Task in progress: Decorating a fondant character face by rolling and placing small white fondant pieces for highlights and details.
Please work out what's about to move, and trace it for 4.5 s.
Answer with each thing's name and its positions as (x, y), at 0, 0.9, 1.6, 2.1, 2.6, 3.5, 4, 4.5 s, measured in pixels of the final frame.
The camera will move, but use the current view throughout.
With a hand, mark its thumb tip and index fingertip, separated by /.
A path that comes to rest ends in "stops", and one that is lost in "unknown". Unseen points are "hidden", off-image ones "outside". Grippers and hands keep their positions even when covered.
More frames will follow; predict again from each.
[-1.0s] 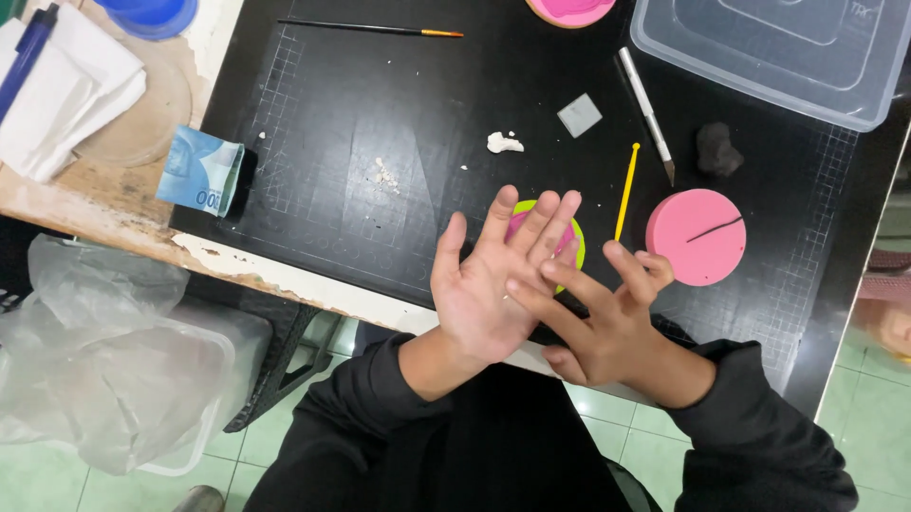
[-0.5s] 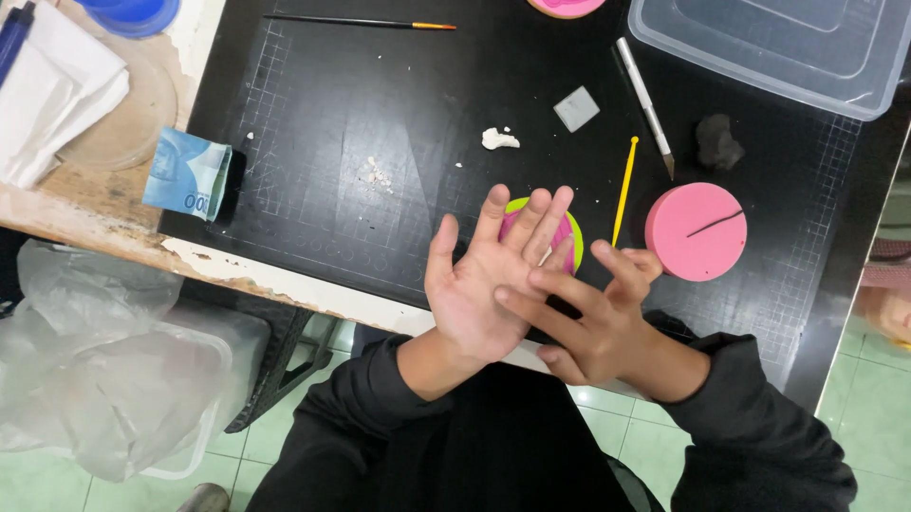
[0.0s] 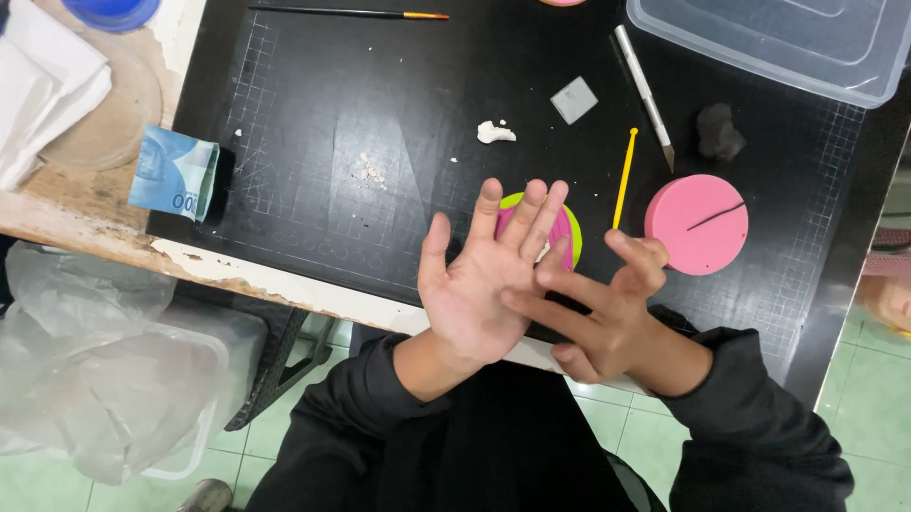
tiny white fondant piece: hidden hidden hidden hidden hidden (504, 292) (510, 294) (555, 243)
left hand: (437, 215)/(495, 184) (450, 209)/(501, 185) (456, 208)/(505, 187) (443, 216)/(497, 189) (444, 217)/(497, 191) (446, 213)/(497, 188) (458, 222)/(510, 193) (326, 223)/(357, 181)
right hand: (562, 357)/(509, 308) (568, 360)/(510, 297) (521, 297)/(510, 294) (543, 342)/(508, 294) (548, 350)/(506, 298) (552, 326)/(513, 285) (519, 286)/(517, 289) (554, 248)/(560, 239)

